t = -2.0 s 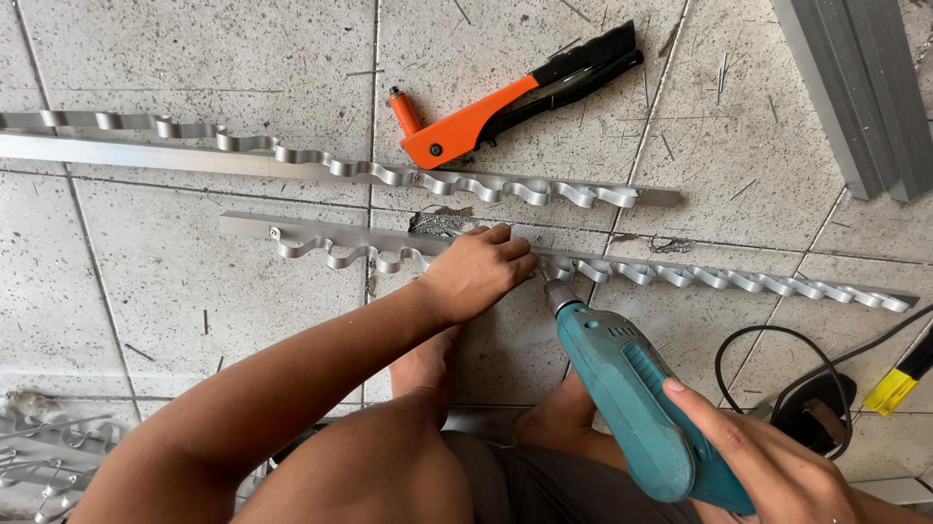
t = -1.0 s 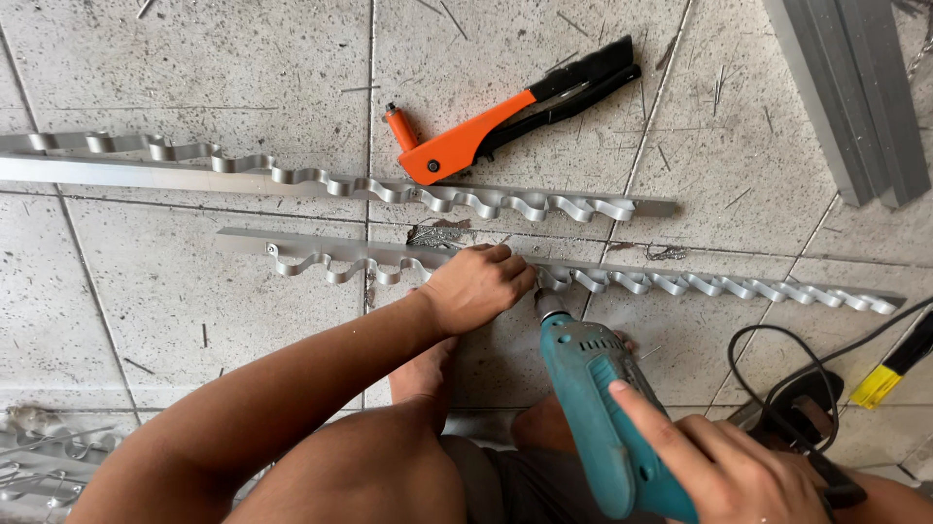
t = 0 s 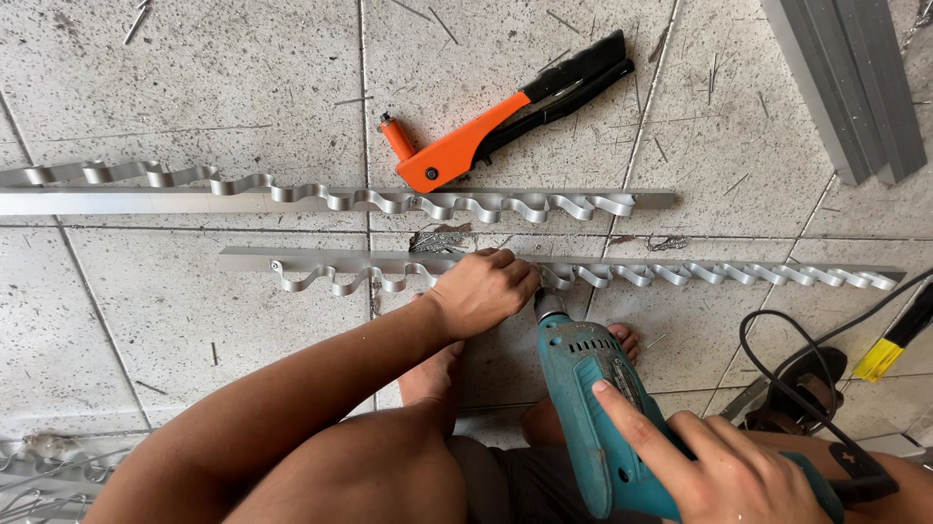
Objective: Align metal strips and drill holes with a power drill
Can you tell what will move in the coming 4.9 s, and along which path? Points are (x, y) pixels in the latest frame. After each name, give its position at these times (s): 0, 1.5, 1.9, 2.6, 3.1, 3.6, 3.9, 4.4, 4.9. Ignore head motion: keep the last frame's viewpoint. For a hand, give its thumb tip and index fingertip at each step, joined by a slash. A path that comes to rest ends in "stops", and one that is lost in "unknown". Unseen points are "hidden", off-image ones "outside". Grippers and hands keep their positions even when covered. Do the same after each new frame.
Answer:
teal power drill: (601, 408) (680, 412) (647, 417) (640, 411) (631, 410) (635, 411) (620, 416) (605, 416) (602, 415)
aluminium bar with wavy metal strip: (592, 271) (635, 281) stops
right hand: (616, 502)/(606, 378) (775, 492)/(717, 405) (724, 473)/(682, 413) (712, 471)/(674, 405) (683, 488)/(663, 408) (700, 477)/(666, 407) outside/(637, 398) (668, 475)/(611, 390) (664, 483)/(606, 382)

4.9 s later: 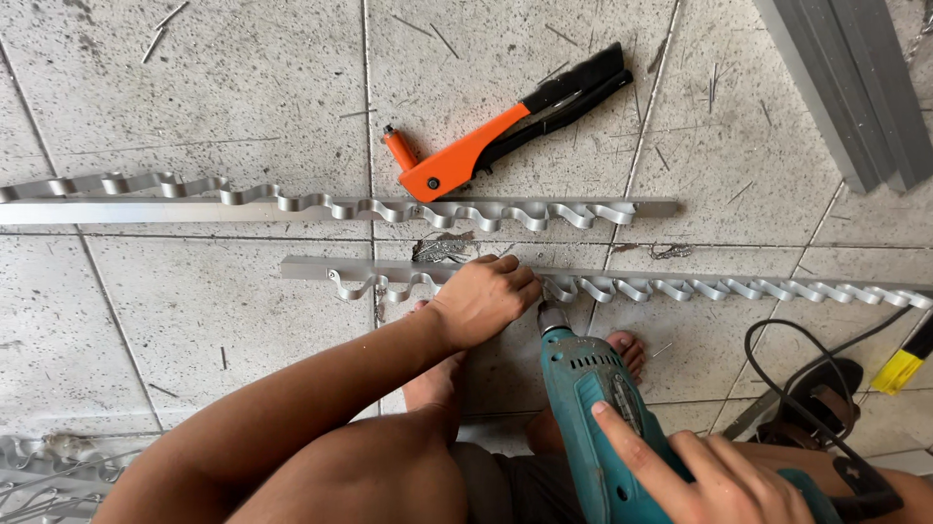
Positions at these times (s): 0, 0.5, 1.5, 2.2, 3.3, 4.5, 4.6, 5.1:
teal power drill: (601, 422) (605, 422) (630, 416) (685, 424) (697, 435) (673, 408) (669, 405) (660, 394)
aluminium bar with wavy metal strip: (636, 284) (635, 283) (639, 291) (664, 295) (710, 266) (704, 265) stops
left hand: (522, 291)/(521, 294) (520, 288)/(521, 291) (528, 295)/(533, 290) (526, 300)/(523, 290) (545, 285)/(544, 279) (544, 277)/(548, 274) (545, 276)/(549, 275) (549, 271)/(547, 265)
right hand: (663, 492)/(605, 389) (606, 512)/(610, 392) (661, 506)/(645, 392) (741, 510)/(726, 418) outside/(739, 422) (740, 443)/(711, 402) (720, 454)/(704, 397) (702, 484)/(680, 367)

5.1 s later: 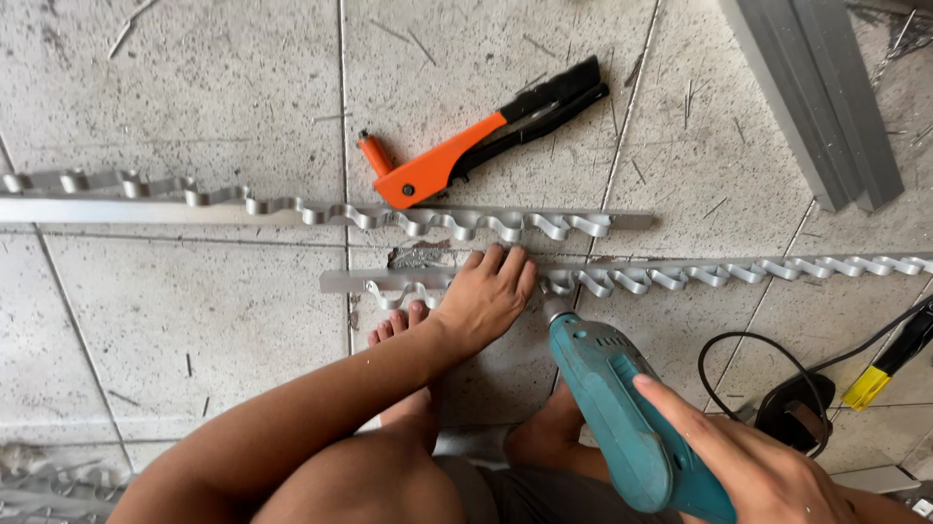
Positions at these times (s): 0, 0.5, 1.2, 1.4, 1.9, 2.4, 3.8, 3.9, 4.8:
teal power drill: (624, 408) (624, 409) (610, 406) (604, 410) (603, 411) (608, 396) (686, 433) (677, 425) (657, 405)
aluminium bar with wavy metal strip: (675, 274) (669, 271) (665, 268) (662, 268) (662, 269) (674, 271) (744, 265) (741, 264) (737, 260)
left hand: (523, 280)/(521, 273) (522, 277)/(521, 271) (518, 277)/(519, 274) (517, 276)/(520, 273) (515, 276)/(518, 274) (516, 280)/(516, 280) (551, 292)/(551, 270) (546, 286)/(548, 268) (534, 280)/(543, 267)
right hand: (663, 501)/(645, 381) (662, 499)/(644, 384) (659, 487)/(631, 378) (666, 474)/(617, 386) (660, 488)/(619, 384) (683, 487)/(626, 370) (729, 492)/(706, 408) (751, 480)/(709, 412) (719, 456)/(689, 390)

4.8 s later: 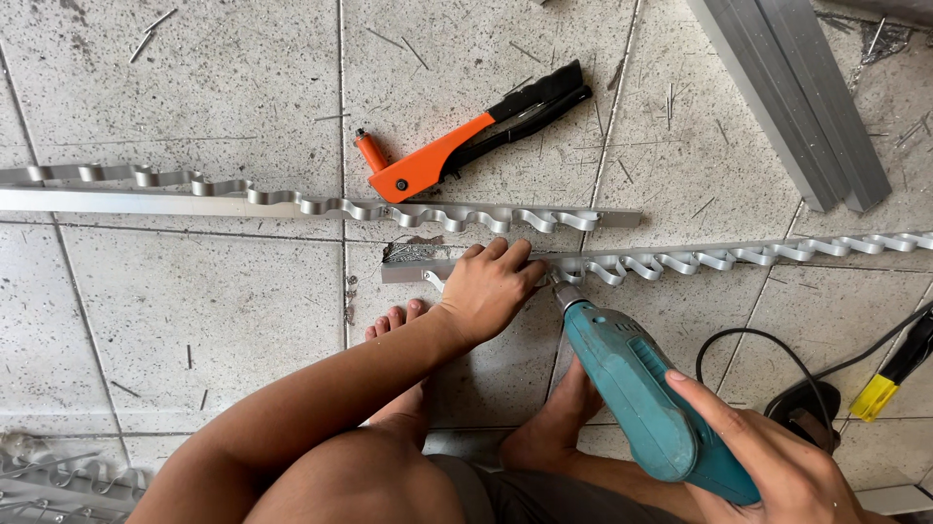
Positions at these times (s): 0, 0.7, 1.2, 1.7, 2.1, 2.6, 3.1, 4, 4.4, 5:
teal power drill: (644, 393) (612, 399) (611, 393) (606, 397) (632, 380) (665, 405) (616, 404) (601, 401) (595, 395) (593, 392)
aluminium bar with wavy metal strip: (726, 256) (724, 252) (718, 251) (720, 254) (726, 250) (714, 267) (718, 263) (703, 254) stops
left hand: (528, 279)/(537, 267) (523, 279)/(526, 280) (523, 278)/(526, 281) (524, 279)/(528, 279) (525, 276)/(527, 272) (489, 288)/(493, 278) (507, 276)/(503, 274) (498, 271)/(499, 276) stops
right hand: (707, 444)/(674, 375) (661, 506)/(627, 373) (599, 500)/(627, 361) (670, 507)/(616, 367) (703, 450)/(661, 351) (738, 511)/(713, 383) (697, 448)/(650, 392) (662, 479)/(631, 384) (660, 444)/(625, 380) (663, 460)/(624, 381)

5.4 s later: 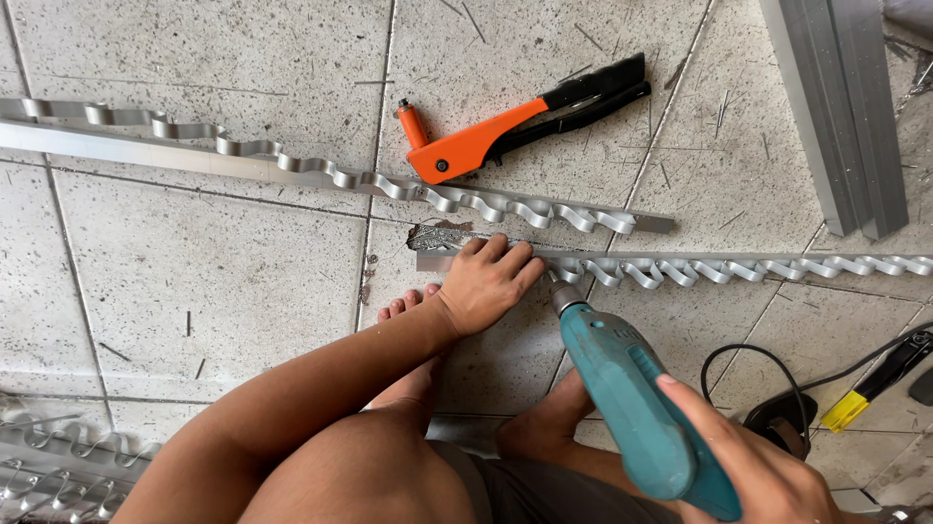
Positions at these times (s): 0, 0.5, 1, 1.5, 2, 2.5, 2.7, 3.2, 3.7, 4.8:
teal power drill: (633, 399) (618, 372) (604, 366) (631, 355) (639, 407) (640, 478) (639, 487) (519, 463) (514, 439) (487, 443)
left hand: (529, 262)/(529, 268) (520, 259)/(523, 260) (524, 256)/(521, 264) (530, 256)/(523, 262) (528, 259)/(525, 265) (528, 262)/(525, 259) (502, 267)/(536, 242) (484, 266)/(491, 260) (480, 263)/(485, 269) (485, 264)/(484, 267)
right hand: (700, 480)/(666, 386) (664, 477)/(606, 378) (682, 461)/(616, 374) (664, 480)/(650, 375) (698, 482)/(654, 374) (695, 508)/(684, 410) (727, 523)/(712, 421) (669, 481)/(627, 406) (643, 462)/(619, 400) (628, 496)/(592, 403)

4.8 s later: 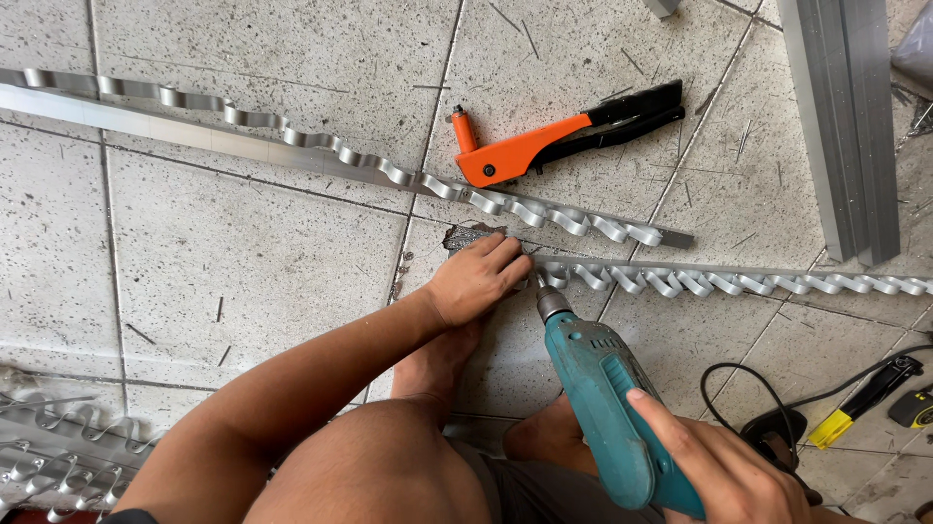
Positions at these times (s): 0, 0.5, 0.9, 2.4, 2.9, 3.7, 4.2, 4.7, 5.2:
teal power drill: (608, 408) (603, 374) (596, 338) (853, 496) (732, 422) hidden hidden hidden hidden
aluminium bar with wavy metal strip: (762, 281) (765, 275) (761, 271) (766, 289) (865, 297) outside outside outside outside
left hand: (518, 266)/(517, 269) (521, 256)/(534, 242) (518, 255)/(534, 239) (529, 292)/(544, 271) (541, 317)/(567, 288) (603, 186)/(551, 150) (407, 311)/(379, 266) (475, 324)/(486, 309) (469, 309)/(478, 282)
right hand: (668, 486)/(636, 398) (651, 508)/(610, 356) (577, 493)/(604, 351) (667, 406)/(669, 393) unknown

